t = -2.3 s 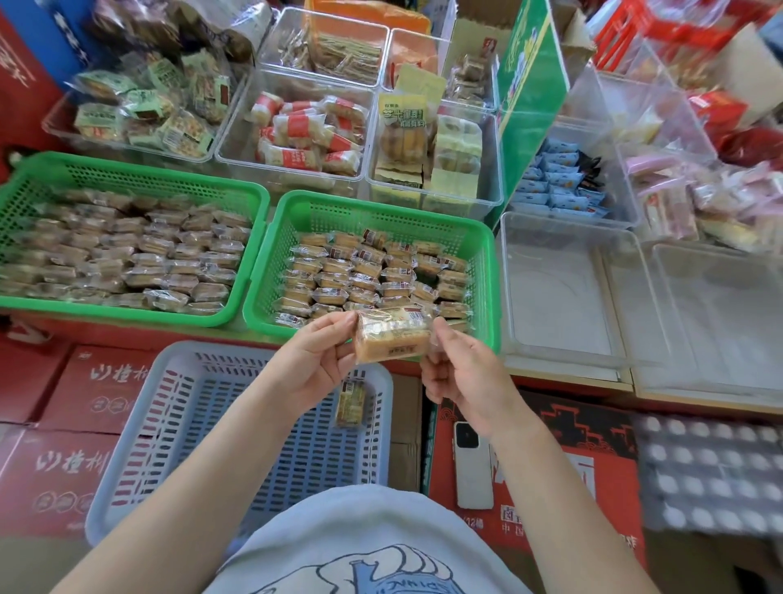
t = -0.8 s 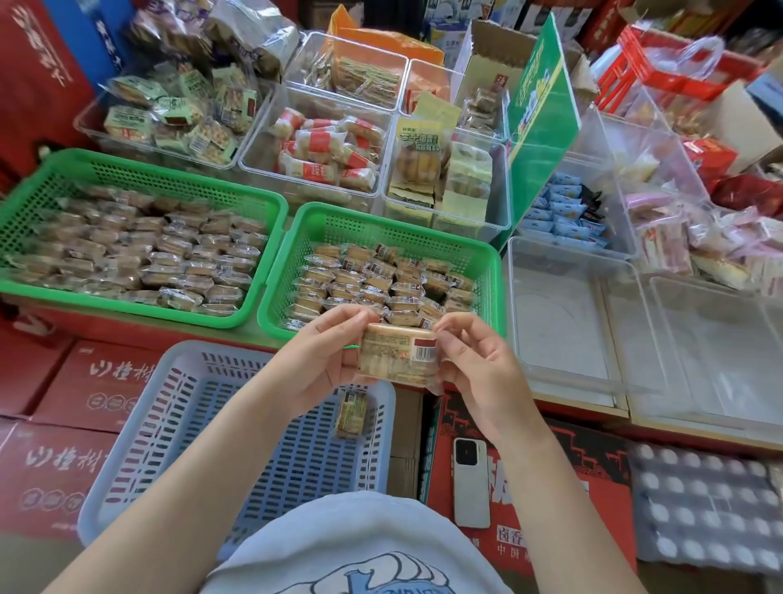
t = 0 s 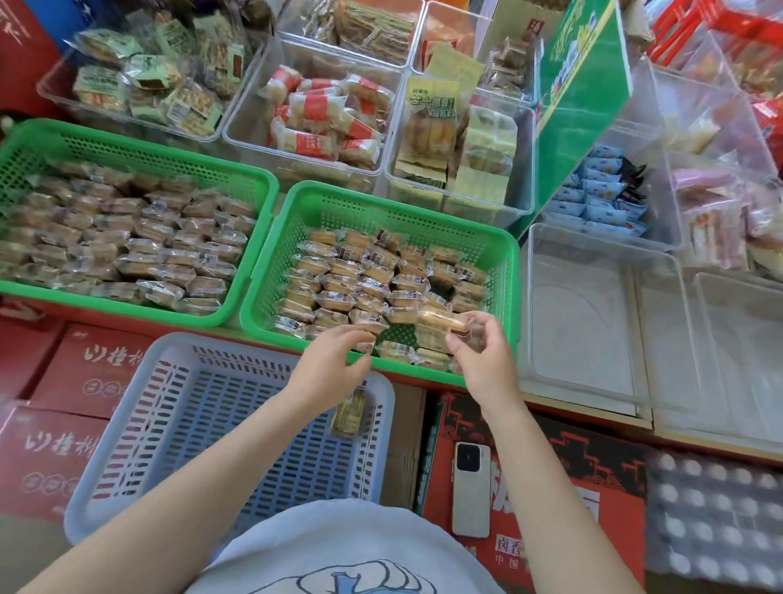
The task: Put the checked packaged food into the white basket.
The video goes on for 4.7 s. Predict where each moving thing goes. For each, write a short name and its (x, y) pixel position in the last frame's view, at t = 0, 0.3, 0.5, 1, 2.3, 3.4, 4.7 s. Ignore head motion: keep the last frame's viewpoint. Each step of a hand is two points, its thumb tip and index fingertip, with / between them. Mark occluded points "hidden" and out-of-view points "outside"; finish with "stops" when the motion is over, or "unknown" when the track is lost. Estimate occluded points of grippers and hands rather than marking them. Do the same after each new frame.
wrapped toasted cracker packet: (442, 326) (408, 327) (402, 325) (395, 333) (401, 334) stops
wrapped toasted cracker packet: (403, 315) (403, 315) (403, 315) (403, 315) (422, 289) (422, 361) (421, 372)
left hand: (369, 350)/(375, 333) (382, 362)/(378, 336) (385, 350)/(383, 325) (393, 338)/(382, 310) (400, 343)/(398, 326) (378, 355)/(377, 333) (386, 344)/(395, 346)
right hand: (448, 334)/(458, 317) (417, 337)/(416, 316) (414, 337)/(410, 322) (405, 335)/(401, 331) (447, 282)/(447, 286) (466, 340)/(466, 362) (464, 336)/(455, 337)

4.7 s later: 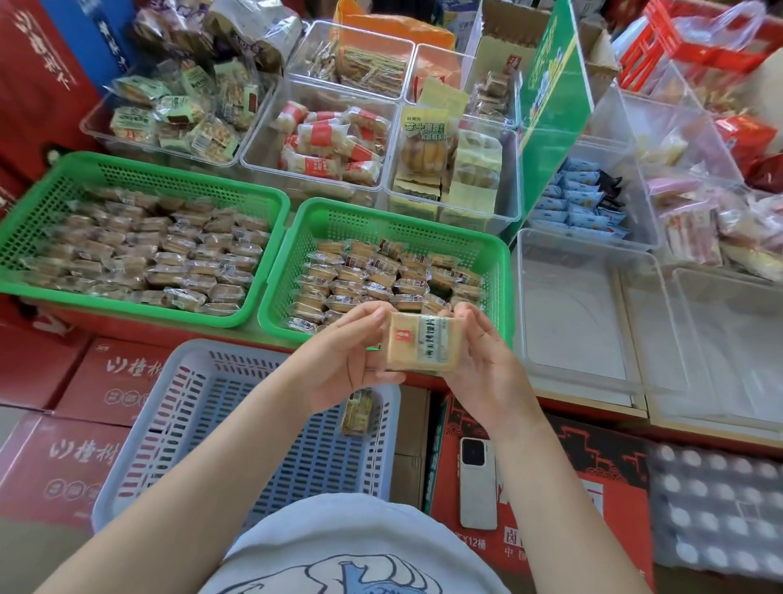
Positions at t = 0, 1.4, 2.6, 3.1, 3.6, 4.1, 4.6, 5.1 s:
wrapped toasted cracker packet: (423, 342) (406, 311) (407, 318) stops
wrapped toasted cracker packet: (409, 301) (409, 301) (401, 300) (409, 295) (447, 277) (423, 306) (408, 335) (426, 335)
left hand: (392, 316)/(400, 320) (399, 330)/(387, 297) (399, 331)/(396, 310) (398, 332)/(396, 311) (396, 332)/(397, 313) (410, 292)/(410, 284) (368, 317)/(374, 320) (396, 360)/(398, 357)
right hand: (459, 309)/(451, 311) (425, 318)/(416, 313) (418, 295)/(411, 288) (424, 294)/(419, 292) (474, 275)/(473, 275) (431, 317)/(422, 311) (442, 320)/(443, 334) (464, 320)/(465, 334)

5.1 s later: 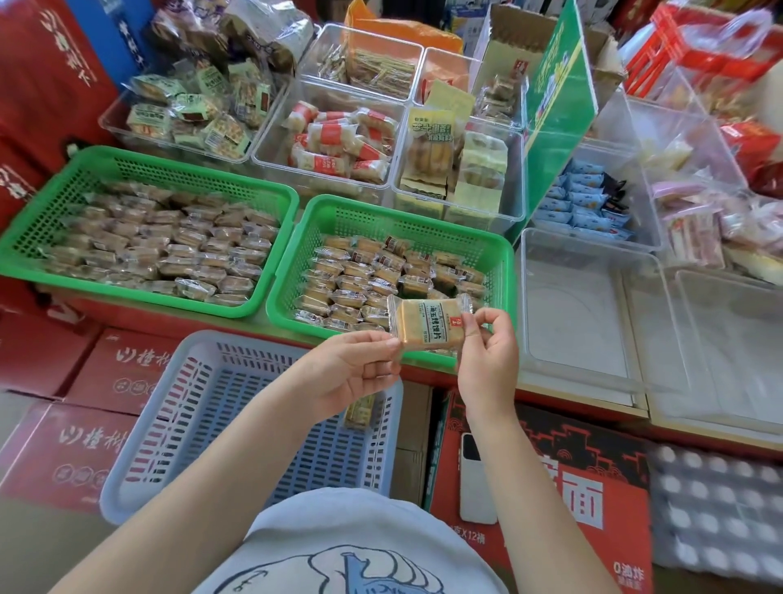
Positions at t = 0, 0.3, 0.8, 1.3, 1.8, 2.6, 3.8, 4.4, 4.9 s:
wrapped toasted cracker packet: (431, 323) (435, 325) (408, 365) (419, 348) (430, 275) (413, 295) stops
wrapped toasted cracker packet: (415, 283) (415, 283) (415, 283) (415, 283) (415, 283) (415, 283) (441, 252) (427, 297) (432, 314)
left hand: (401, 346)/(403, 345) (396, 347)/(392, 349) (434, 326)/(431, 325) (435, 325)/(413, 322) (388, 310)/(382, 298) (407, 310)/(405, 289) (403, 270)/(405, 267) (397, 279)/(408, 278) (403, 347)/(414, 321)
right hand: (467, 311)/(468, 324) (473, 314)/(472, 328) (429, 334)/(429, 341) (417, 344)/(424, 324) (439, 283)/(445, 270) (425, 280)/(425, 278) (477, 248)/(474, 248) (459, 281)/(432, 296) (473, 295)/(467, 323)

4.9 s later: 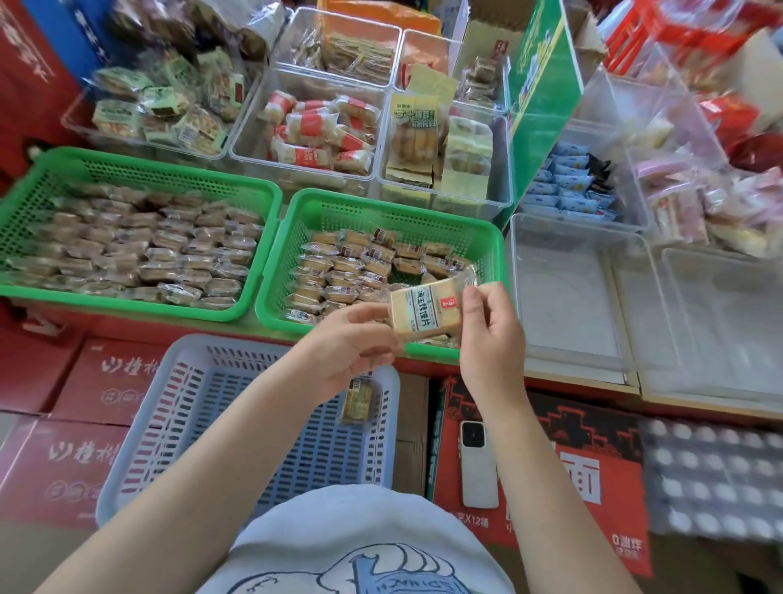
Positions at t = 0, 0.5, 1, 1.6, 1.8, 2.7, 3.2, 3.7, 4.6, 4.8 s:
wrapped toasted cracker packet: (428, 309) (423, 313) (409, 311) (365, 338) (371, 331) (431, 279) (419, 269) (411, 272) stops
wrapped toasted cracker packet: (407, 266) (407, 266) (407, 266) (407, 266) (407, 266) (407, 266) (407, 266) (407, 266) (419, 241) (428, 251)
left hand: (400, 344)/(410, 317) (404, 342)/(381, 307) (375, 331)/(371, 332) (328, 306)/(360, 309) (335, 308)/(362, 305) (377, 292)/(372, 271) (385, 297)/(383, 272) (402, 290)/(402, 268) (398, 289)/(399, 265) (393, 262)/(397, 263)
right hand: (469, 287)/(464, 315) (469, 293)/(463, 307) (457, 298)/(446, 309) (397, 302)/(382, 308) (399, 299)/(387, 298) (434, 275)/(443, 265) (429, 280)/(422, 264) (415, 274)/(416, 276) (440, 237)/(438, 239) (462, 242)/(459, 242)

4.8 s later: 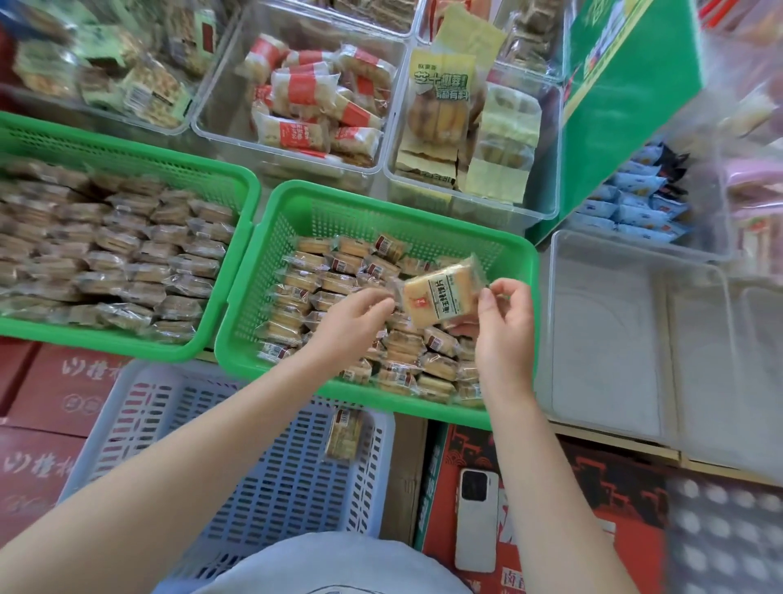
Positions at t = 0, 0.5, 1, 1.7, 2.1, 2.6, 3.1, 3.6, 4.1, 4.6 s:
wrapped toasted cracker packet: (440, 294) (411, 376) (416, 437) (415, 434) (409, 419) (394, 414) (413, 347) (427, 280) (415, 286) (418, 289)
left hand: (393, 303)/(399, 297) (367, 366)/(391, 368) (371, 415)/(387, 412) (363, 448)/(344, 416) (350, 445)/(350, 444) (371, 412)/(381, 382) (395, 340)/(402, 325) (393, 310)/(388, 267) (405, 306)/(403, 270) (409, 311)/(409, 275)
right hand: (487, 290)/(484, 291) (465, 375)/(463, 387) (476, 469)/(453, 482) (475, 440)/(440, 465) (467, 438)/(431, 477) (438, 423)/(438, 398) (447, 339)/(435, 331) (436, 291)/(441, 269) (419, 292)/(423, 286) (417, 268)/(430, 255)

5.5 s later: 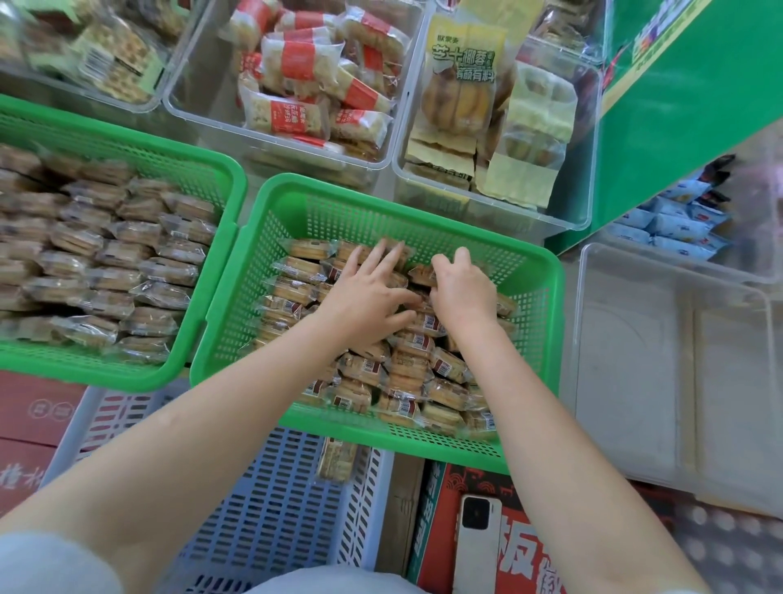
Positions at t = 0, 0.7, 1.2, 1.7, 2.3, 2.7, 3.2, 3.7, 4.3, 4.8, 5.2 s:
wrapped toasted cracker packet: (425, 276) (481, 263) (416, 407) (407, 484) (405, 540) (386, 587) (431, 528) (429, 445) (442, 265) (419, 274) (419, 279)
left hand: (417, 311)/(417, 296) (417, 318)/(422, 296) (376, 392)/(404, 367) (339, 498)/(358, 476) (330, 557)/(357, 519) (317, 559)/(337, 572) (364, 587)/(357, 548) (375, 468)/(366, 474) (373, 378)/(362, 327) (368, 379)/(362, 328) (366, 380)/(362, 328)
right hand: (447, 281)/(444, 272) (492, 276)/(493, 280) (459, 410)/(451, 427) (473, 497)/(478, 469) (491, 537)/(481, 536) (457, 588)/outside (492, 527)/(472, 535) (475, 447)/(449, 446) (452, 276)/(463, 248) (451, 291)/(423, 259) (435, 282)/(423, 268)

